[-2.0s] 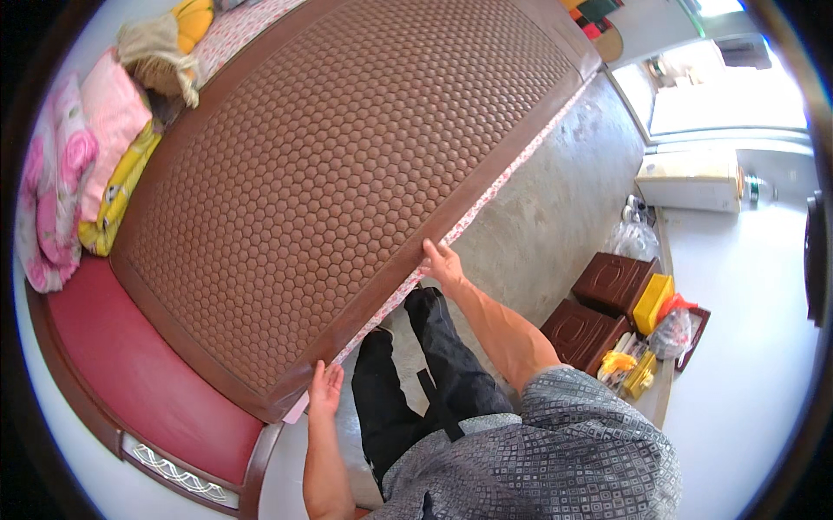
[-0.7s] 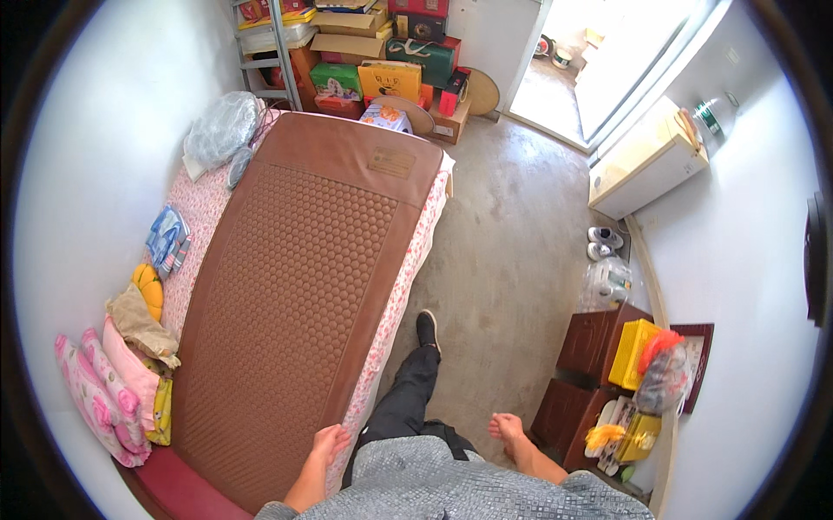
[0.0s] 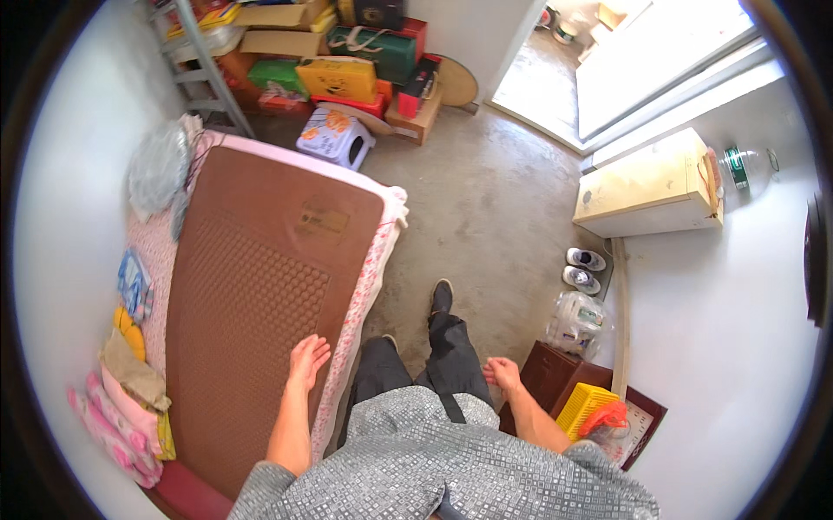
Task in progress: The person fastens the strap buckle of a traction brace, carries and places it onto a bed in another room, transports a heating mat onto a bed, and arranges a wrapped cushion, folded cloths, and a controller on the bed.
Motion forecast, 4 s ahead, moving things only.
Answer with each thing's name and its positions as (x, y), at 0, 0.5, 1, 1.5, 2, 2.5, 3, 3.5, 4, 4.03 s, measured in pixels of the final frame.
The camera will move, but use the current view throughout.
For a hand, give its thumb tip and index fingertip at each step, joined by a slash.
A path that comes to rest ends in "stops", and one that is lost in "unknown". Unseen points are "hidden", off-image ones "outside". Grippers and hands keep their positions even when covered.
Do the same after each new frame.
left hand: (317, 335)/(320, 333) (352, 346)/(355, 350) (334, 296)/(341, 299) (392, 274)/(397, 275) (389, 304)/(391, 306) (376, 297)/(381, 298) (300, 242)/(300, 259) (237, 212)/(229, 231) (219, 222)/(206, 241) (219, 222)/(205, 240)
right hand: (488, 358)/(487, 362) (517, 249)/(516, 255) (426, 181)/(430, 187) (421, 137)/(426, 140) (389, 164)/(394, 168) (390, 165)/(397, 168) (370, 141)/(377, 145) (363, 108)/(365, 112) (289, 116)/(293, 120) (279, 116)/(283, 120)

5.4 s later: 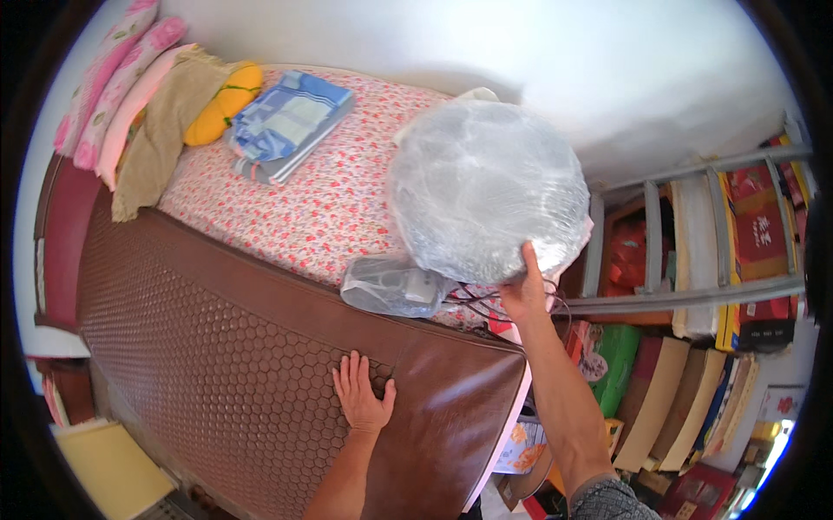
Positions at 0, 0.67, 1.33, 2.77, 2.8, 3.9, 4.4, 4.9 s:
round plastic-wrapped cushion: (487, 191) (435, 169) (426, 166) (387, 173) (387, 173) (387, 173) (387, 174) (372, 177)
folded white floral cloth: (573, 240) (573, 240) (573, 240) (573, 240) (573, 240) (517, 174) (504, 179) (504, 179)
right hand: (527, 239)/(514, 236) (435, 224)/(434, 227) (448, 209)/(453, 212) (486, 244)/(501, 211) (489, 244)/(500, 212) (529, 241)/(519, 216) (448, 205)/(451, 213) (417, 179)/(413, 208)

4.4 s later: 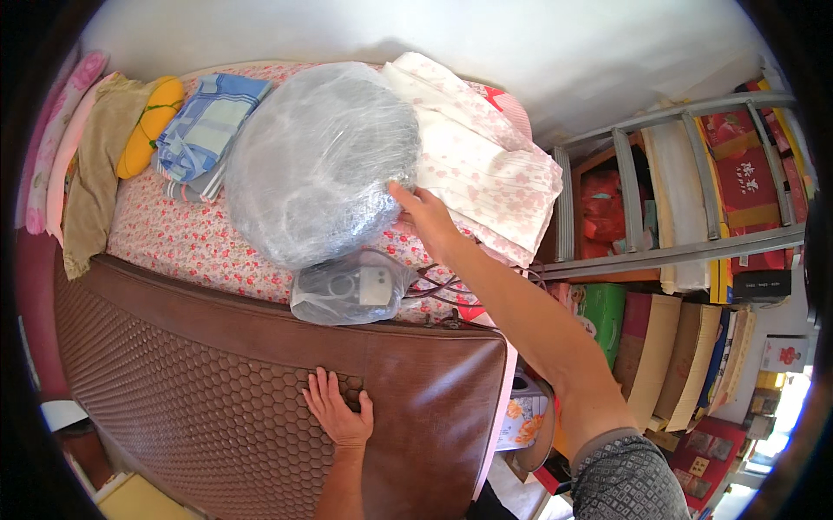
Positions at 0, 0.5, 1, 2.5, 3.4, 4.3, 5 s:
round plastic-wrapped cushion: (323, 165) (306, 171) (218, 268) stops
folded white floral cloth: (469, 156) (469, 156) (469, 156) (443, 106) outside (430, 110) (428, 128)
right hand: (390, 190)/(398, 196) (347, 169)/(353, 199) (260, 338)/(250, 333) (497, 159)/(483, 161) outside (515, 130)/(522, 132) (286, 211)/(286, 224)

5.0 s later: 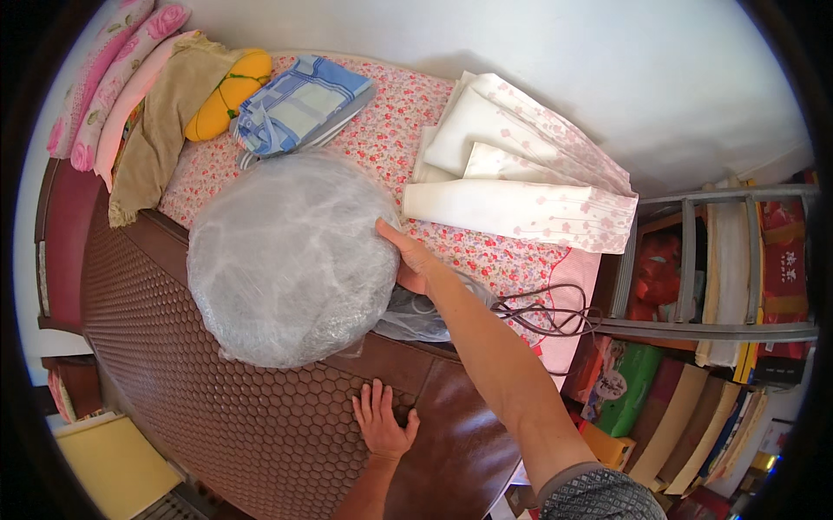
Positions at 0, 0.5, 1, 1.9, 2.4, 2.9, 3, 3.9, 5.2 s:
round plastic-wrapped cushion: (293, 259) (332, 213) (528, 152) (522, 158) (520, 153) (502, 149) stops
folded white floral cloth: (514, 169) (514, 169) (514, 169) (514, 169) (514, 169) (580, 205) (594, 212) (591, 230) (591, 230)
plastic-bagged controller with cord: (419, 312) (419, 312) (419, 312) (419, 312) (419, 312) (419, 312) (419, 312) (431, 304) (427, 279)
left hand: (413, 411)/(387, 389) (411, 408)/(388, 386) (405, 411)/(381, 388) (398, 411)/(378, 389) (401, 412)/(378, 387) (394, 412)/(371, 390) (409, 406)/(386, 384) stops
right hand: (379, 223)/(368, 231) (362, 156)/(400, 149) (599, 202)/(591, 214) (602, 220)/(610, 225) (597, 197)/(585, 202) (577, 203)/(592, 215) (589, 207)/(604, 214) (468, 339)/(476, 283) (464, 311)/(465, 264)

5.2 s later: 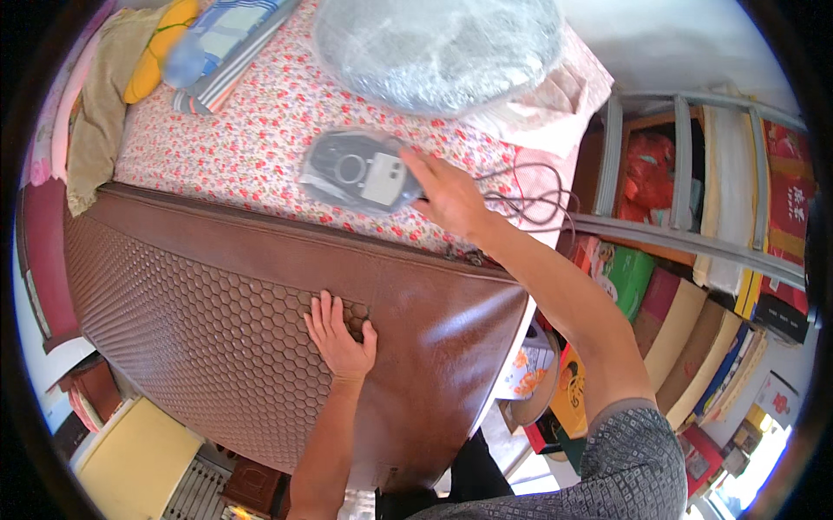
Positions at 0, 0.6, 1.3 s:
right hand: (415, 205)/(406, 150) (452, 207)/(454, 172) (488, 296)/(508, 265)

